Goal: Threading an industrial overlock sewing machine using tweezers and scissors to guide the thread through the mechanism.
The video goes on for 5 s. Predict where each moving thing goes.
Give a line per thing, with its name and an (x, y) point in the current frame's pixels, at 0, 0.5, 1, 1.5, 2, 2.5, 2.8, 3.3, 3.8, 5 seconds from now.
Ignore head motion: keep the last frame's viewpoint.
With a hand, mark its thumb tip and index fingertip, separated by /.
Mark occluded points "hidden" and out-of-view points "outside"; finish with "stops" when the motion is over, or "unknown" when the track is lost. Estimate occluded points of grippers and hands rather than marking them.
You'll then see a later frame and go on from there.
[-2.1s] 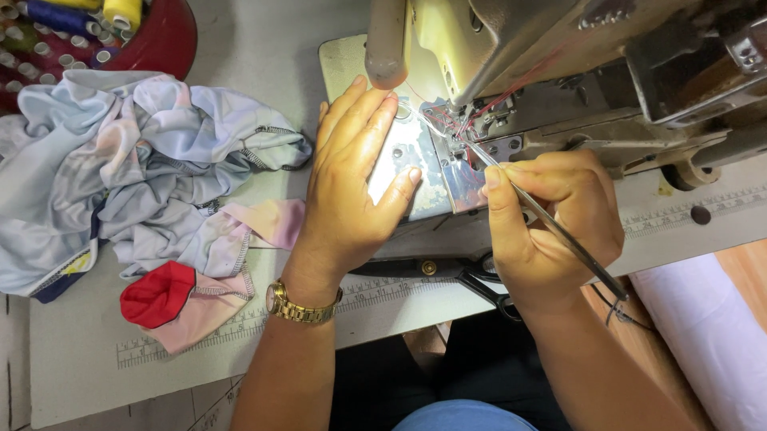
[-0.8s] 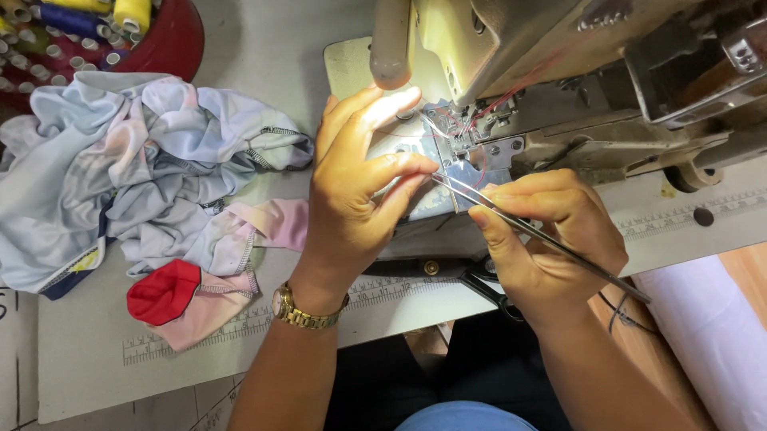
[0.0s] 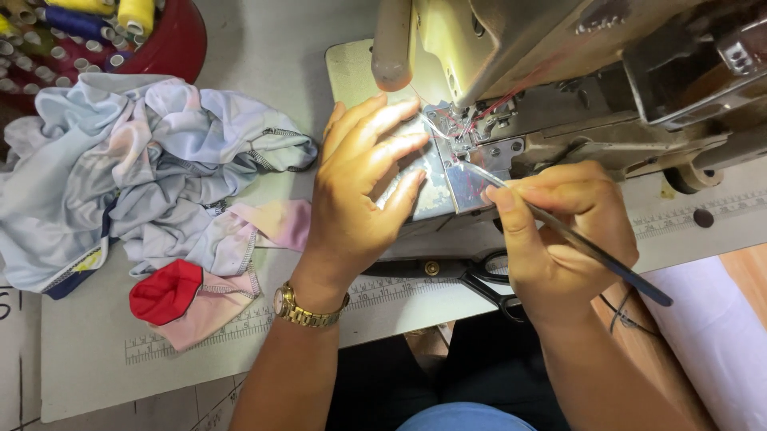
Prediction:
long metal tweezers: (563, 230) (561, 222) (556, 215) stops
thin sewing thread: (455, 160) (469, 145) (466, 144) (464, 143) stops
left hand: (420, 172)/(426, 142) (419, 179)/(414, 120) (423, 181)/(410, 115) stops
right hand: (497, 183)/(528, 200) (510, 167)/(517, 187) (503, 163)/(516, 180) (499, 162)/(517, 180) (497, 160)/(516, 182) (498, 163)/(515, 181) (503, 165)/(521, 185) (497, 161)/(514, 180) (497, 159)/(513, 179) (494, 165)/(519, 177)

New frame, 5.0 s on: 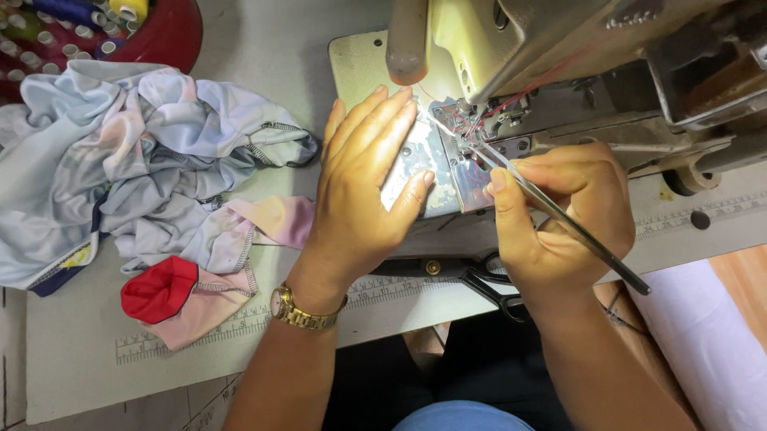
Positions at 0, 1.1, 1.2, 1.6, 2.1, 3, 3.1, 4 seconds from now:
long metal tweezers: (561, 215) (561, 216) (561, 216) (563, 215) (563, 215) (541, 212) (543, 226) (534, 230)
thin sewing thread: (467, 141) (470, 136) (470, 137) (460, 135) (472, 139) (462, 134) (462, 134) (450, 135)
left hand: (428, 177)/(416, 107) (443, 121)/(452, 126) (437, 122)/(449, 126) (422, 119)/(431, 119) (463, 117)/(463, 125) (435, 125)/(432, 122) (440, 123)/(428, 136) (426, 99)/(435, 111)
right hand: (502, 164)/(528, 176) (506, 164)/(530, 180) (506, 162)/(529, 179) (509, 162)/(530, 178) (513, 162)/(531, 179) (499, 174)/(521, 186) (491, 173)/(511, 182) (486, 178)/(502, 192)

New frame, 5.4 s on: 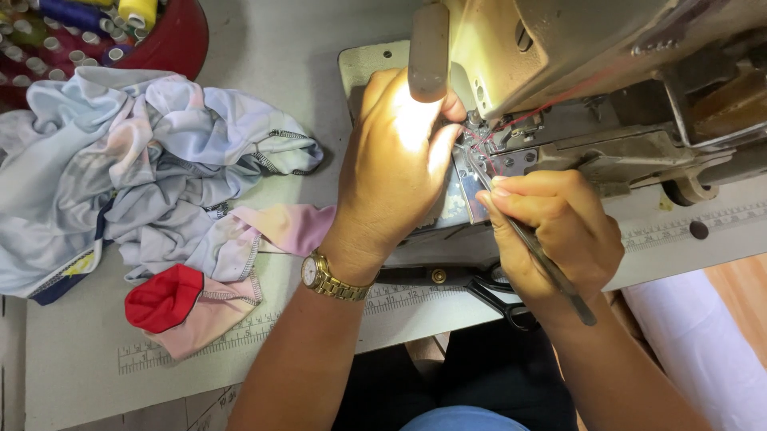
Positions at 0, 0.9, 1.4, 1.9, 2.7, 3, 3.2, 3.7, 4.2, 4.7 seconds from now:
long metal tweezers: (529, 238) (574, 224) (567, 224) (624, 243) (663, 210) (659, 141) (627, 127) (566, 148) stops
black tailor's scissors: (440, 277) (440, 277) (440, 277) (440, 277) (440, 277) (440, 277) (440, 277) (440, 277) (449, 277) (529, 250)
pale blue and pink garment with red cuff: (157, 192) (157, 192) (157, 192) (157, 192) (157, 192) (157, 192) (157, 192) (157, 196) (172, 223) (172, 223)
thin sewing thread: (461, 147) (465, 142) (432, 144) (424, 144) (431, 135) stops
left hand: (450, 121)/(450, 122) (448, 131)/(450, 134) (391, 107)/(388, 109) (372, 108)/(370, 105) (416, 103)/(387, 40) (314, 122)/(299, 79) (227, 222)/(217, 188) (211, 326)/(181, 293) (343, 355)/(331, 302) (331, 320)/(297, 285)
right hand: (482, 189)/(499, 201) (535, 175)/(552, 190) (530, 180)/(554, 193) (594, 209)/(626, 206) (669, 209)/(668, 202) (685, 127)/(682, 142) (623, 126)/(629, 146) (652, 142)/(698, 114) (527, 309)/(523, 285) (605, 251)/(593, 246)

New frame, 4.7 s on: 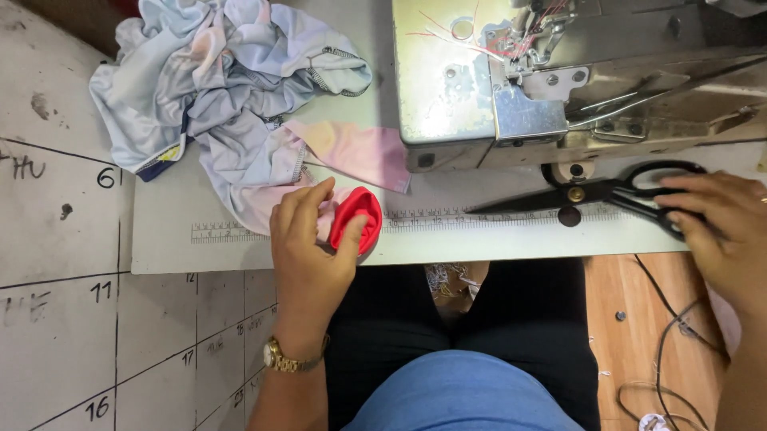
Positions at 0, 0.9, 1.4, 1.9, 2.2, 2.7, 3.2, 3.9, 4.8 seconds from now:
pale blue and pink garment with red cuff: (236, 105) (241, 107) (240, 111) (244, 130) (245, 138) (252, 148) (252, 144) (252, 142) (257, 108)
left hand: (359, 218)/(333, 182) (356, 258)/(355, 260) (385, 281)/(357, 298) (376, 325)/(380, 313) (358, 321)/(359, 322) (397, 328)/(376, 311) (389, 317)/(386, 309) (374, 327)/(368, 317) (376, 209)/(375, 211)
right hand: (673, 205)/(658, 199) (440, 253)/(421, 243) (435, 278)/(428, 242) (393, 308)/(393, 292) (405, 324)/(408, 320) (409, 324)/(405, 327) (420, 310)/(398, 283) (422, 292)/(413, 292) (477, 221)/(476, 234)

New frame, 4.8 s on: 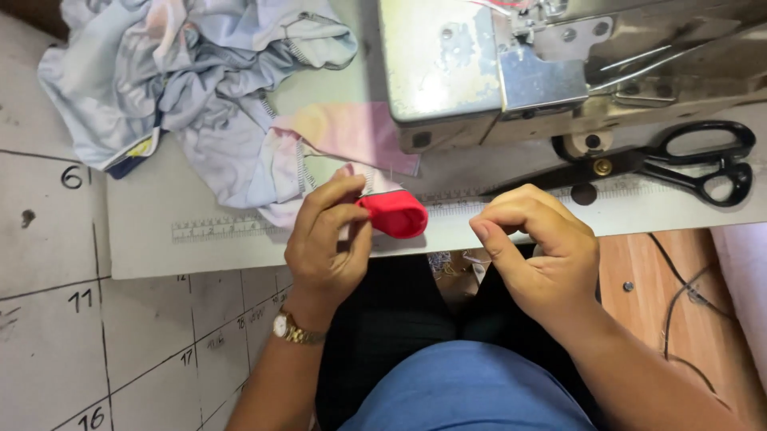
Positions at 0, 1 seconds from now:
left hand: (366, 208)/(365, 211) (385, 253)/(383, 245)
right hand: (480, 218)/(479, 232) (408, 277)/(414, 272)

